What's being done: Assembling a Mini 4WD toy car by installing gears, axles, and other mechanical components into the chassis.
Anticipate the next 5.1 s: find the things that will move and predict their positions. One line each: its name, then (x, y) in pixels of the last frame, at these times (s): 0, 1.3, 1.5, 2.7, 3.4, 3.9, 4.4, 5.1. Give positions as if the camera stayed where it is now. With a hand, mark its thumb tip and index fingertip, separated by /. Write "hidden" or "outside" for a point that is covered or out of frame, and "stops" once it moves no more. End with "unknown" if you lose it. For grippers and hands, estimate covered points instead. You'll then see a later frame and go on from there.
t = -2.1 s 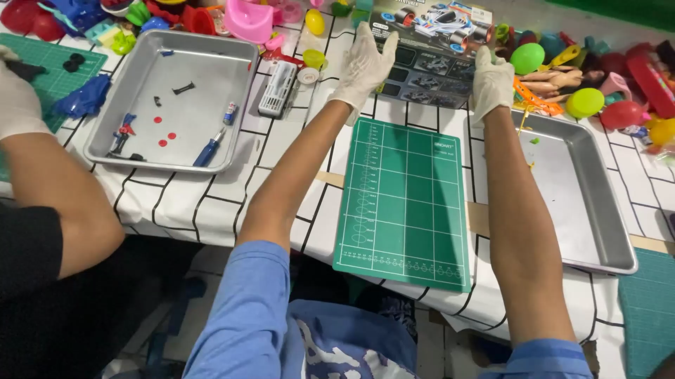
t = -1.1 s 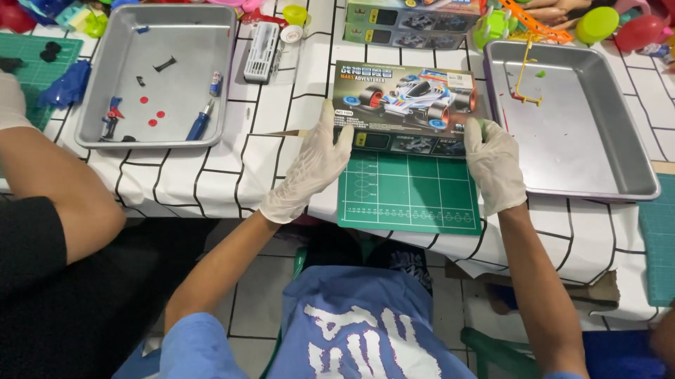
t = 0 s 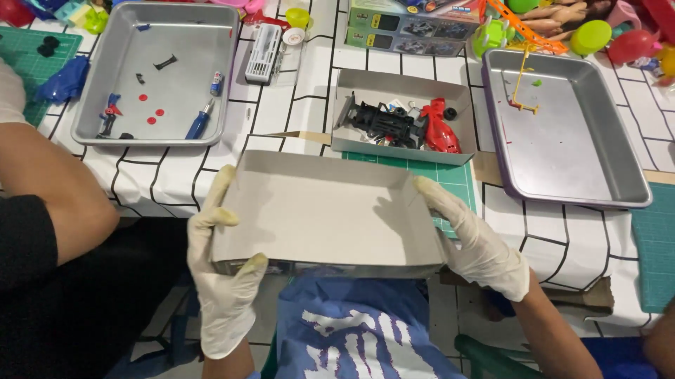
printed kit box lid: (327, 214) (346, 174) (361, 170) (397, 192) (390, 191) (367, 200) stops
gray cardboard box base: (403, 116) (446, 62) (442, 95) (399, 148) stops
black car chassis: (384, 123) (414, 75) (414, 109) (377, 159) (374, 160) (369, 156) (371, 148) (373, 150)
red car body shell: (439, 127) (491, 71) (491, 99) (435, 156) (430, 156) (420, 126) hidden hidden
colorful sticker sheet: (395, 107) (425, 49) (423, 82) (386, 138) (384, 138) hidden hidden hidden
black toy wheel: (450, 114) (502, 47) (501, 69) (442, 134) (438, 135) hidden hidden hidden
left hand: (264, 256)/(234, 218) (338, 228)/(277, 179) (352, 197)/(306, 135) (343, 203)/(332, 135) (333, 199)/(334, 170) (273, 274)/(199, 186) (260, 277)/(190, 197) (273, 283)/(234, 192)
right hand: (436, 228)/(424, 192) (533, 87)/(539, 86) (519, 94)/(530, 99) (469, 142)/(473, 142) (455, 193)/(451, 175) (369, 184)/(361, 138) (380, 162)/(364, 118) (387, 169)/(370, 125)

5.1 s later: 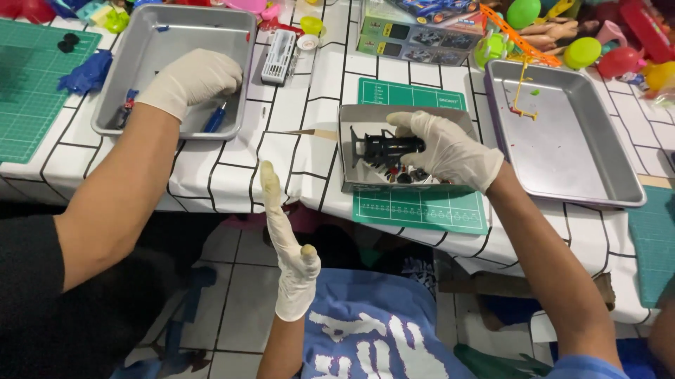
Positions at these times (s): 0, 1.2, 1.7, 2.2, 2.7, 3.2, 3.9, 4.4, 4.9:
printed kit box lid: (406, 187) (400, 178) (463, 137) (625, 185) (619, 188) (599, 85) (611, 87) (612, 171) (460, 146)
gray cardboard box base: (408, 146) (414, 145) (508, 122) (639, 124) (626, 129) (594, 118) (609, 121) (613, 98) (457, 131)
black car chassis: (387, 147) (392, 148) (489, 106) (616, 110) (604, 121) (576, 120) (541, 110) stops
red car body shell: hidden (453, 169) (524, 162) (623, 160) (634, 163) (560, 158) (546, 156) stops
colorful sticker sheet: hidden hidden hidden (641, 120) (635, 122) (610, 116) (616, 88) (621, 68) (421, 100)
black toy wheel: hidden (469, 159) (544, 175) (648, 176) hidden hidden hidden hidden hidden
left hand: (308, 257)/(268, 173) (348, 161)/(334, 149) (440, 109)/(439, 21) (405, 182)/(386, 133) (401, 195)/(379, 150) (379, 242)/(366, 193) (372, 246)/(361, 196) (373, 233)/(354, 176) (394, 150)/(386, 95)
right hand: (404, 163)/(389, 121) (401, 130)/(404, 125) (527, 123)/(514, 104) outside (655, 115)/outside (624, 87)/(641, 72) (622, 82)/(644, 78) (656, 55)/(672, 39) (461, 87)/(470, 87)

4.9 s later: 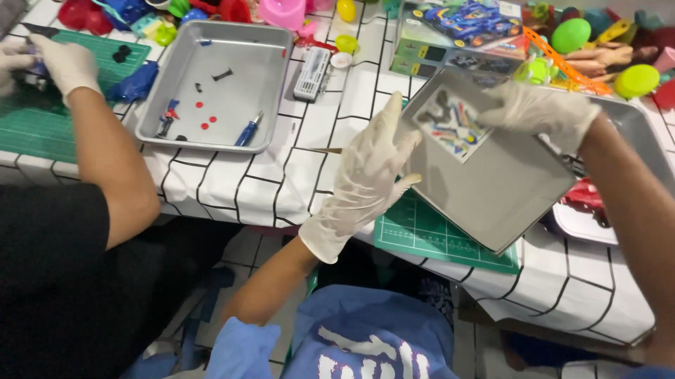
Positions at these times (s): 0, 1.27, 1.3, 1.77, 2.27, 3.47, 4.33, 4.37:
printed kit box lid: (490, 174) (453, 123) (454, 124) (468, 128) stops
gray cardboard box base: (488, 158) (457, 96) (458, 96) (471, 99) stops
black car chassis: (583, 143) (583, 143) (583, 143) (583, 143) (589, 129) (549, 177) (443, 192) (443, 191)
red car body shell: (583, 196) (583, 196) (589, 187) (629, 184) (612, 196) (612, 196) (604, 195) (605, 194)
colorful sticker sheet: (451, 123) (428, 86) (429, 85) (437, 91) stops
left hand: (419, 177)/(415, 123) (424, 125)/(411, 94) (425, 126)/(412, 93) (442, 173)/(411, 121) (304, 210)/(324, 186) (508, 238)/(478, 155) (416, 206)/(405, 170) (417, 206)/(405, 170)
right hand: (495, 113)/(505, 113) (606, 200)/(618, 169) (600, 202)/(616, 168) (632, 207)/(651, 190) (564, 142)/(606, 147) (526, 206)/(502, 160) (613, 225)/(614, 184) (613, 223)/(612, 187)

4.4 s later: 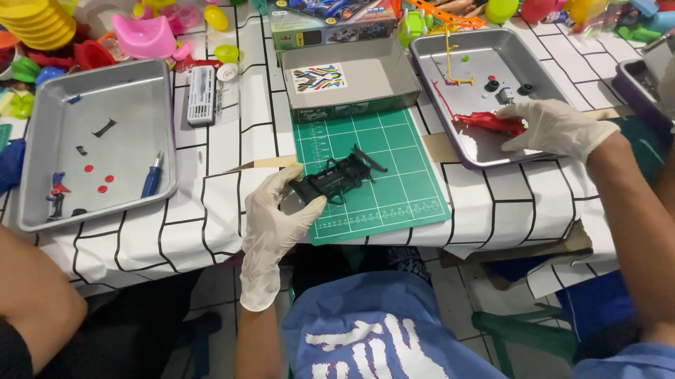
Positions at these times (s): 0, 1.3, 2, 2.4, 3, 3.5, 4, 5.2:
black car chassis: (337, 177) (327, 172) (321, 178) (333, 186) stops
red car body shell: (490, 123) (459, 108) stops
tiny metal part: hidden hidden hidden hidden hidden (356, 209) (355, 240) (358, 208)
left hand: (322, 199)/(303, 167) (325, 209)/(298, 162) (338, 225)/(301, 180) (358, 233)/(332, 195) (370, 209)/(349, 186) (357, 214)/(350, 206) (345, 243)/(346, 243) (355, 250)/(340, 238)
right hand: (505, 147)/(496, 114) (497, 112)/(483, 110) (508, 90)/(506, 77) (493, 104)/(485, 100) (461, 74)/(460, 60) (369, 201)/(372, 203) (377, 246)/(377, 237) (367, 216)/(356, 200)

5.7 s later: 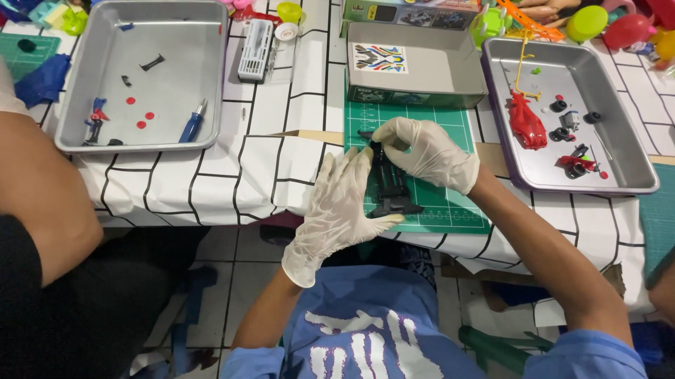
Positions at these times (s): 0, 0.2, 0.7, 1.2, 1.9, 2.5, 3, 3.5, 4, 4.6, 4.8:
left hand: (404, 221)/(370, 151) (402, 219)/(369, 149) (400, 219)/(371, 150) (400, 218)/(371, 151) (399, 218)/(373, 150) (400, 218)/(372, 152) (404, 221)/(373, 148) (406, 215)/(371, 144) (407, 212)/(373, 146) (420, 217)/(390, 154) (434, 212)/(428, 174)
right hand: (386, 146)/(374, 131) (385, 147)/(373, 137) (386, 147)/(377, 140) (386, 151)/(378, 145) (394, 131)/(386, 122) (383, 161)/(374, 139) (503, 104)/(493, 87) (590, 120)/(585, 105) (572, 123)/(575, 118) (557, 124)/(570, 92) (473, 194)/(488, 138)

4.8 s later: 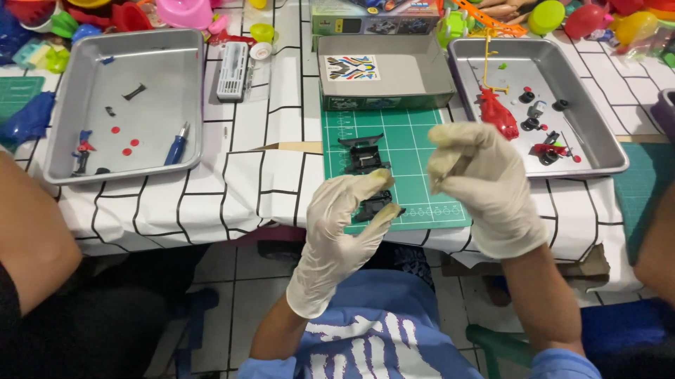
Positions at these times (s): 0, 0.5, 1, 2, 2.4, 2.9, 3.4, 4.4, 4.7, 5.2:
tiny metal part: (433, 184) (394, 199) (376, 203) (388, 194) (380, 189) (385, 184) (377, 186) (372, 177) (372, 168) (369, 156)
left hand: (400, 208)/(389, 173) (381, 212)/(388, 193) (384, 210)/(385, 207) (385, 196)/(384, 189) (379, 193)/(381, 187) (383, 191)/(384, 187) (382, 190)/(379, 191) (370, 182)/(370, 186) (367, 178)/(363, 175) (386, 213)/(342, 150)
right hand: (437, 188)/(446, 135) (390, 206)/(404, 148) (384, 211)/(384, 192) (386, 195)/(408, 136) (384, 193)/(405, 137) (382, 185)/(397, 144) (388, 184)/(387, 155) (371, 179)/(380, 176) (379, 165)/(375, 162) (368, 155)/(366, 152)

